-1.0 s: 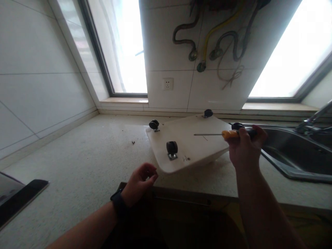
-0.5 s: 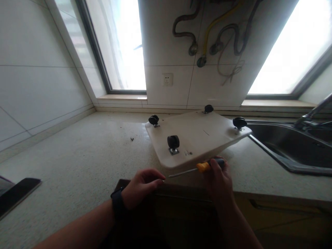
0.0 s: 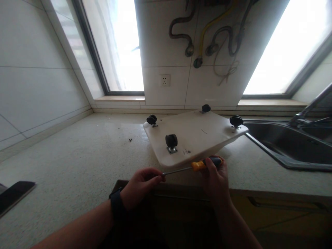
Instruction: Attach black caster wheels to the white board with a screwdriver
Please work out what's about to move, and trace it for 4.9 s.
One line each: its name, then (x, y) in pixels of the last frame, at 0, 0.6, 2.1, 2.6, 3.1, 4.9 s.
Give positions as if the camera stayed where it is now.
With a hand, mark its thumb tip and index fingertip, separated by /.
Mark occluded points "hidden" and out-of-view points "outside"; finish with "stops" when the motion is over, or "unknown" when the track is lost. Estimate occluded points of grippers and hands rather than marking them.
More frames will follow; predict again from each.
orange and black screwdriver: (196, 166) (196, 167) (226, 167) (233, 137) hidden (203, 126)
small metal screw: (163, 174) (163, 175) (191, 166) (182, 147) hidden (174, 150)
left hand: (162, 178)/(163, 178) (162, 177)/(162, 176) (169, 169)/(170, 158) (169, 174)/(172, 157) (171, 174)/(172, 157) (169, 169)/(172, 156)
right hand: (207, 157)/(213, 157) (206, 158)/(213, 157) (240, 160)/(241, 161) (246, 126)/(272, 120) unknown

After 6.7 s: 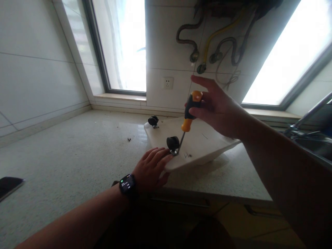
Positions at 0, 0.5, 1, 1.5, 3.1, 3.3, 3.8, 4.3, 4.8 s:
orange and black screwdriver: (187, 124) (186, 124) (189, 123) (192, 119) (185, 113) (190, 117) (191, 119) (190, 118) (189, 117)
small metal screw: (177, 154) (177, 154) (179, 151) (180, 143) hidden hidden hidden hidden hidden
left hand: (167, 171)/(173, 157) (166, 170)/(173, 158) (164, 170)/(173, 158) (163, 170)/(173, 156) (164, 170)/(164, 153) stops
right hand: (191, 113)/(186, 87) (185, 107)/(181, 94) (187, 107)/(184, 94) (195, 105)/(191, 92) (193, 106)/(183, 87) (189, 103)/(197, 103) (188, 105)/(199, 106) unknown

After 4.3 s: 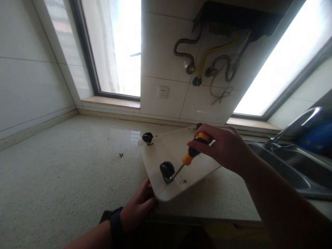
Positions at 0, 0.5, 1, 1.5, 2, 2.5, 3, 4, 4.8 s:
orange and black screwdriver: (188, 160) (187, 159) (185, 159) (184, 160) (184, 159) (188, 159) (181, 164) (169, 144) (166, 147)
black caster wheel: (167, 171) (167, 171) (167, 171) (169, 168) (172, 168) (170, 167) (170, 167) (176, 171) (175, 171)
left hand: (159, 197)/(158, 175) (159, 197)/(158, 176) (158, 196)/(159, 177) (158, 196)/(160, 178) (158, 196)/(160, 178) (158, 195)/(159, 177) (158, 195)/(159, 178) (161, 204)/(160, 177) (161, 205)/(161, 176)

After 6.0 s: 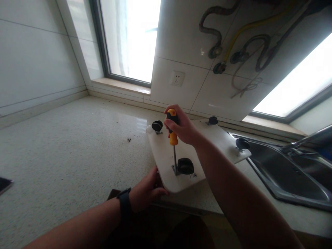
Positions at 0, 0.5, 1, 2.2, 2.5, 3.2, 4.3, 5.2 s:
orange and black screwdriver: (174, 140) (208, 138) (222, 150) (222, 157) (220, 157) (219, 163) (247, 196) (267, 212)
small metal screw: (129, 140) (129, 140) (129, 140) (129, 140) (129, 140) (128, 140) (199, 202) (191, 186)
left hand: (169, 194)/(169, 165) (170, 197)/(171, 165) (163, 187)/(167, 172) (158, 173)/(167, 170) (122, 145)/(125, 138) (127, 139)/(127, 138) (198, 200)/(189, 195) (188, 187)/(187, 185)
right hand: (165, 121)/(166, 115) (225, 127)/(223, 130) (234, 148)/(235, 149) (236, 150)/(236, 153) (236, 150)/(235, 152) (237, 151)/(236, 152) (284, 187)/(283, 187) (303, 218)/outside

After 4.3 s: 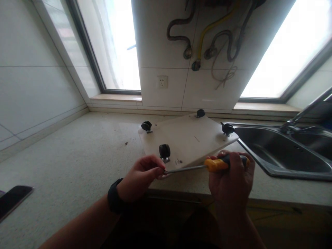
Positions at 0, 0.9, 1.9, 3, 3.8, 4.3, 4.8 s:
orange and black screwdriver: (212, 165) (221, 172) (197, 150) (178, 141) (160, 137) (162, 135) (163, 136)
small metal screw: (165, 172) (166, 166) (163, 161) (162, 158) (160, 159) (161, 161) (162, 162)
left hand: (163, 170)/(161, 170) (165, 167)/(165, 166) (150, 159)/(155, 158) (149, 154)/(153, 150) (149, 153)/(153, 149) (149, 154)/(153, 149) (140, 149)/(139, 144)
right hand: (232, 150)/(239, 153) (240, 168)/(270, 173) (206, 147)/(227, 131) (183, 139)/(186, 117) (156, 130)/(149, 111) (157, 118)/(152, 113) (165, 116)/(154, 110)

